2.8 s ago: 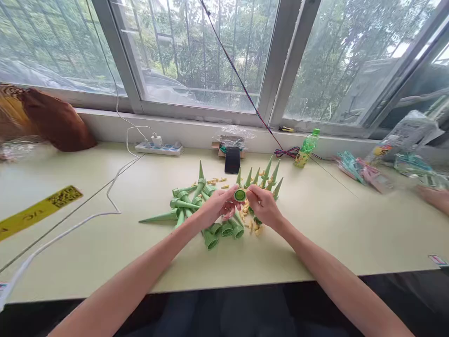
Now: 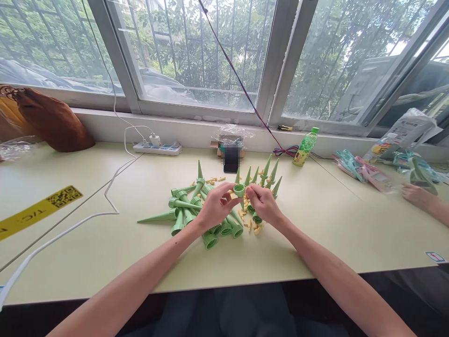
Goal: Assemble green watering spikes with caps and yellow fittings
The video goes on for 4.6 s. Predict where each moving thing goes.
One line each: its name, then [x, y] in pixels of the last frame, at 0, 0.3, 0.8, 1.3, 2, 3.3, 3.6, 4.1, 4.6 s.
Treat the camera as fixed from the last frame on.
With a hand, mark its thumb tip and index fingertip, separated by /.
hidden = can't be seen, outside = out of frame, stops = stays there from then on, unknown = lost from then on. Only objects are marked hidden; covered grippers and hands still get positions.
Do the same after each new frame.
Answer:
left hand: [243, 199]/[241, 188] [241, 196]/[241, 186] [232, 185]/[223, 202] [234, 184]/[236, 193] [239, 188]/[240, 201] [241, 195]/[243, 189] [236, 185]/[235, 198] [241, 193]/[238, 203] [244, 199]/[238, 188]

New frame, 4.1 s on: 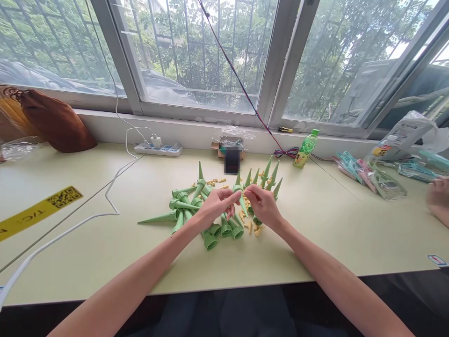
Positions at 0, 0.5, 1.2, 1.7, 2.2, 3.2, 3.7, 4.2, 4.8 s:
green watering spike: [241, 199] [240, 196] [240, 194] [240, 194] [241, 192] [239, 195] [239, 187] stops
left hand: [242, 194]/[238, 205] [244, 200]/[239, 189] [244, 200]/[240, 189] [240, 199]/[242, 188] [237, 190]/[235, 196] [243, 194]/[239, 199] [245, 202]/[238, 203] [243, 199]/[241, 191] [231, 192]/[219, 203]

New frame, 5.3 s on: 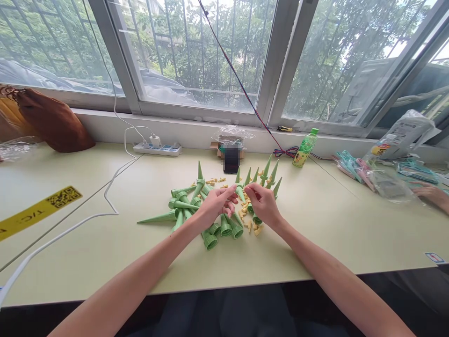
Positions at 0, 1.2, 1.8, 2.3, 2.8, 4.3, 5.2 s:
left hand: [238, 186]/[237, 198] [242, 200]/[239, 191] [237, 185]/[240, 202] [244, 196]/[241, 203] [243, 201]/[243, 197] [243, 201]/[239, 192] [239, 189]/[238, 198]
right hand: [246, 188]/[246, 197] [248, 186]/[253, 202] [251, 185]/[253, 196] [246, 190]/[252, 201] [246, 187]/[256, 202] [247, 187]/[252, 202] [244, 192]/[250, 206]

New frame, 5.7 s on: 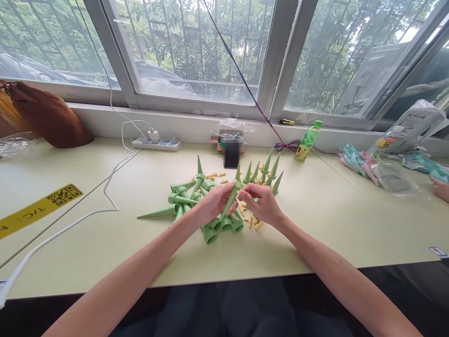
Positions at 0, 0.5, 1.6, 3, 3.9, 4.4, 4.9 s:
left hand: [238, 182]/[238, 197] [238, 185]/[237, 198] [237, 183]/[236, 199] [240, 185]/[236, 201] [239, 185]/[232, 191] [236, 185]/[230, 192] [236, 186]/[230, 194]
right hand: [239, 192]/[242, 201] [238, 194]/[237, 202] [237, 195]/[237, 202] [237, 197]/[237, 200] [246, 187]/[245, 192] [245, 191]/[242, 195] [243, 196]/[242, 195]

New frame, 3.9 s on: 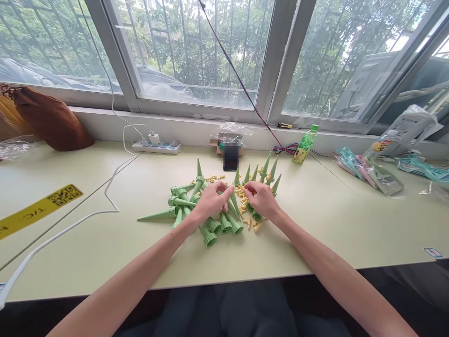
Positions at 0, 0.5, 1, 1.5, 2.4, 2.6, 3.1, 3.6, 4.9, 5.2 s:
left hand: [238, 188]/[231, 193] [236, 188]/[230, 195] [235, 189]/[229, 197] [237, 191]/[232, 198] [233, 194]/[232, 195] [236, 193]/[235, 191] [237, 193]/[240, 189] [239, 193]/[241, 192] [235, 194]/[235, 188] [234, 195]/[234, 195]
right hand: [246, 189]/[245, 194] [244, 193]/[241, 197] [242, 198]/[241, 198] [242, 199]/[243, 199] [245, 190]/[243, 193] [243, 189]/[241, 191] [240, 190]/[238, 191] [239, 191]/[237, 191] [246, 184]/[243, 184] [246, 185]/[243, 185]

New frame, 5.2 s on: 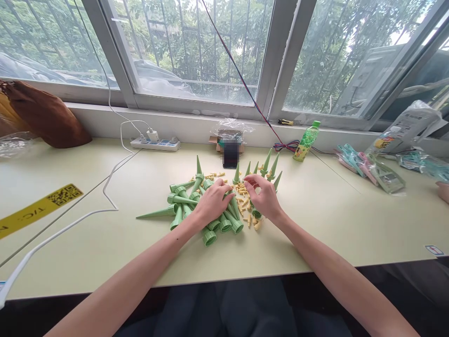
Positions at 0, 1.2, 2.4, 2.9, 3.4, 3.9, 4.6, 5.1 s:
left hand: [234, 193]/[234, 192] [234, 187]/[233, 186] stops
right hand: [246, 182]/[243, 182] [247, 183]/[242, 184] [238, 189]/[237, 188] [239, 188]/[238, 191] [241, 185]/[243, 197] [242, 185]/[239, 190] [240, 187]/[239, 189] [240, 186]/[241, 197]

